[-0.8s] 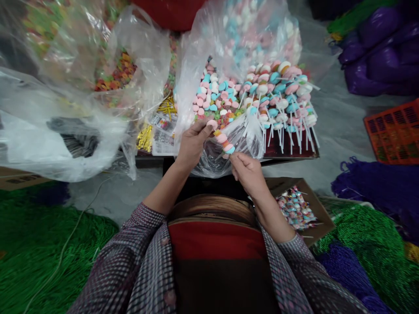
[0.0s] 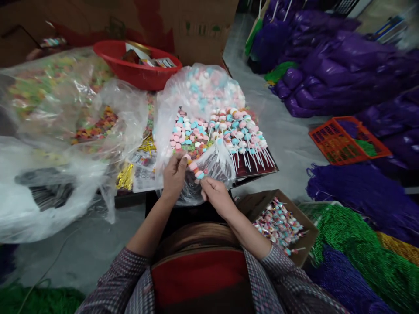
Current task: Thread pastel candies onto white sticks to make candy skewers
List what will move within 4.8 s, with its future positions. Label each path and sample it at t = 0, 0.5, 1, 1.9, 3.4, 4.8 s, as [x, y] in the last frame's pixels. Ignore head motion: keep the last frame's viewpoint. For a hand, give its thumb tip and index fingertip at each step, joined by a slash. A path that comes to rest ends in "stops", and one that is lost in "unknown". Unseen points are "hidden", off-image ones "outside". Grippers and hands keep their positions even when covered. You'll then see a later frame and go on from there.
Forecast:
pastel candy skewer: [195, 169] [211, 160] [238, 116] stops
round pink candy: [187, 159] [200, 150] hidden hidden hidden hidden
left hand: [186, 157]/[188, 155] [194, 160]/[191, 147] [189, 161]/[190, 154] [196, 166]/[200, 160] [198, 162]/[198, 159] unknown
right hand: [198, 179]/[196, 189] [220, 171]/[222, 184] [255, 123]/[253, 129] [215, 158]/[221, 157] [207, 198]/[210, 201] [189, 141]/[186, 140]

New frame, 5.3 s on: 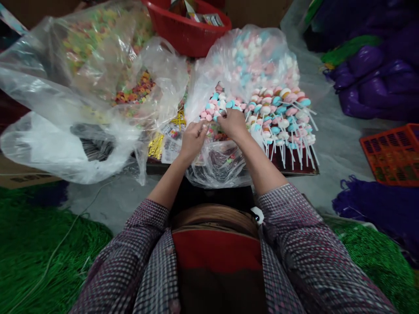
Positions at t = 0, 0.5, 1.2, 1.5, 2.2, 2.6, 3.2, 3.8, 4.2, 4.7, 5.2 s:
white skewer stick: hidden [241, 134] [234, 174] [236, 171] [237, 170] [238, 174] [244, 166] [235, 166] [236, 165] [253, 164] [252, 166]
round blue candy: hidden [223, 135] [224, 143] [225, 143] [227, 146] [234, 155] [243, 157] [233, 158] [234, 158] [252, 157] [251, 159]
red gummy candy: hidden hidden hidden hidden hidden hidden hidden [225, 139] [225, 140] [235, 156] [233, 159]
left hand: [207, 128]/[209, 123] [224, 136]/[222, 136] [225, 142]/[224, 139] [226, 144]/[224, 140] [225, 147]/[227, 141] [232, 157]/[237, 152] [218, 134]/[216, 137] [226, 138]/[222, 135] [225, 139]/[225, 137] [232, 157]/[229, 157] [220, 134]/[218, 136]
right hand: [219, 118]/[217, 120] [232, 126]/[227, 138] [229, 170]/[219, 169] [229, 162]/[219, 164] [229, 166]/[221, 166] [233, 166]/[230, 177] [238, 160]/[232, 168] [230, 161]/[224, 170] [232, 161]/[224, 169] [250, 159]/[244, 167] [248, 162]/[241, 169]

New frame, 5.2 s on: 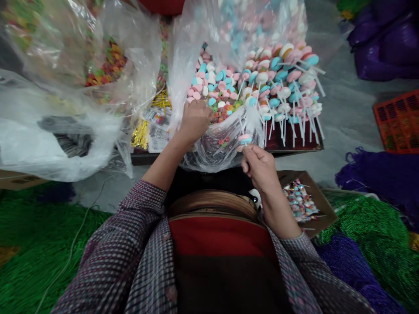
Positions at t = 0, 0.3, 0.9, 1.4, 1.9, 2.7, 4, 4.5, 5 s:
white skewer stick: [247, 148] [238, 150] [230, 150] [229, 150] [228, 151] [229, 152] [237, 148] [239, 146] [229, 122]
round blue candy: [245, 140] [236, 142] [227, 142] [227, 142] [226, 144] [227, 145] [236, 141] [237, 139] [228, 113]
orange gummy candy: hidden [213, 109] [218, 117] [210, 120] [214, 122] [219, 129] [234, 134] [235, 133] [227, 104]
round pink candy: hidden hidden hidden hidden hidden hidden hidden [198, 98] [215, 117]
left hand: [211, 115]/[210, 117] [213, 110]/[209, 111] [220, 118]/[213, 118] [211, 108]/[206, 116] [218, 114]/[215, 116] [227, 126]/[218, 134] [189, 100]/[191, 98] [194, 103]/[198, 101] [218, 118]/[216, 117]
right hand: [241, 144]/[235, 153] [233, 144]/[226, 154] [224, 145]/[219, 156] [225, 146]/[218, 155] [224, 147]/[219, 157] [224, 148]/[219, 158] [232, 142]/[228, 153] [232, 141]/[229, 152] [218, 116]/[219, 128]

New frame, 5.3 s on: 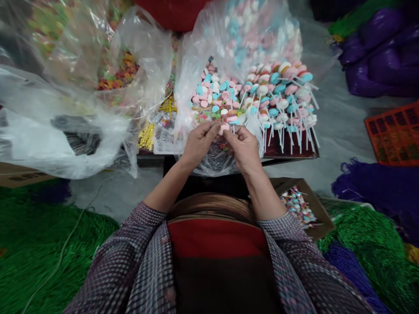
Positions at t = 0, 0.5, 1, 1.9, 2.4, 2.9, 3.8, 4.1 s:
white skewer stick: [234, 129] [233, 130] [232, 156] [235, 156] [241, 156] [245, 146] [230, 149] [234, 150]
round blue candy: [233, 121] [232, 123] [230, 150] [233, 150] [238, 149] [244, 142] [228, 144] [231, 145]
orange gummy candy: [232, 113] [231, 117] [227, 144] [228, 144] [232, 144] [243, 135] [224, 140] [228, 140]
round pink candy: [224, 128] [222, 130] [218, 127] [220, 128] [227, 135] [242, 130] [221, 136] [225, 136]
left hand: [222, 125]/[224, 125] [223, 131]/[220, 128] [216, 126]/[216, 120] [220, 132]/[221, 128] [228, 139]/[232, 135] [208, 115]/[212, 114] [215, 122]/[211, 120] [215, 120]/[210, 119]
right hand: [221, 127]/[225, 131] [225, 126]/[224, 137] [229, 157]/[222, 162] [230, 156]/[224, 162] [238, 153]/[234, 163] [240, 141]/[236, 153] [225, 150]/[227, 162] [229, 150]/[223, 157]

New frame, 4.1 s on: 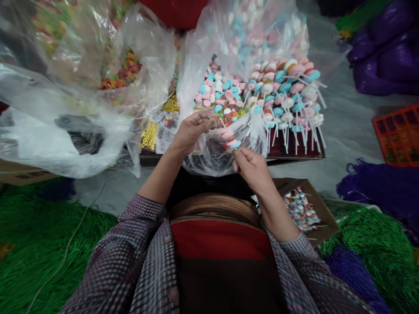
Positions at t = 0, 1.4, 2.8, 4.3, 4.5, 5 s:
white skewer stick: [237, 150] [245, 163] [242, 157] [254, 152] [244, 149] [243, 149]
round blue candy: [234, 145] [241, 159] [239, 154] [253, 148] [242, 145] [241, 144]
orange gummy candy: [230, 140] [236, 155] [235, 149] [251, 142] [239, 139] [238, 138]
round pink candy: [228, 135] [232, 153] [231, 146] [249, 136] [237, 133] [236, 133]
green gummy candy: [214, 120] [216, 136] [217, 131] hidden hidden hidden
orange gummy candy: hidden hidden hidden [225, 115] [229, 118] [233, 125]
left hand: [218, 120]/[212, 119] [221, 135]/[220, 132] [220, 136]/[220, 132] [221, 114]/[224, 116] [227, 115]/[225, 117] [227, 124]/[233, 123]
right hand: [231, 150]/[225, 157] [245, 164]/[251, 174] [242, 158]/[247, 171] [250, 149]/[243, 158] [242, 146]/[234, 158] [240, 144]/[232, 156]

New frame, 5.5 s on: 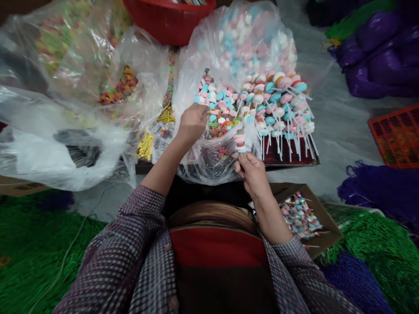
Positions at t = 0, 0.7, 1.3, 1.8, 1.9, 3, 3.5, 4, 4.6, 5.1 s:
white skewer stick: [242, 154] [247, 157] [243, 138] [231, 134] [229, 135] [232, 163] [224, 162] [225, 158] [219, 160] [294, 97]
round blue candy: [241, 149] [245, 153] [243, 132] [230, 128] [229, 129] [230, 159] [223, 157] [223, 155] [217, 154] [291, 87]
orange gummy candy: [240, 144] [244, 147] [241, 124] [227, 121] [226, 123] [226, 153] [221, 152] [220, 149] [214, 147] hidden
round pink candy: [240, 139] [242, 143] [240, 119] [225, 117] [224, 118] [223, 149] [219, 148] [217, 144] [212, 142] hidden
orange gummy candy: [240, 133] [241, 137] hidden hidden hidden [220, 143] [217, 142] [215, 140] hidden hidden
round white candy: hidden hidden [220, 130] [221, 140] [221, 139] [215, 134] [215, 136] [215, 134] [212, 130] hidden
right hand: [237, 150]/[232, 157] [243, 153]/[237, 161] [233, 135]/[234, 146] [224, 132]/[222, 140] [225, 132]/[221, 139] [228, 165]/[223, 169] [222, 161]/[215, 168] [222, 157]/[222, 169] [221, 166]/[221, 181] [293, 107]/[278, 118]

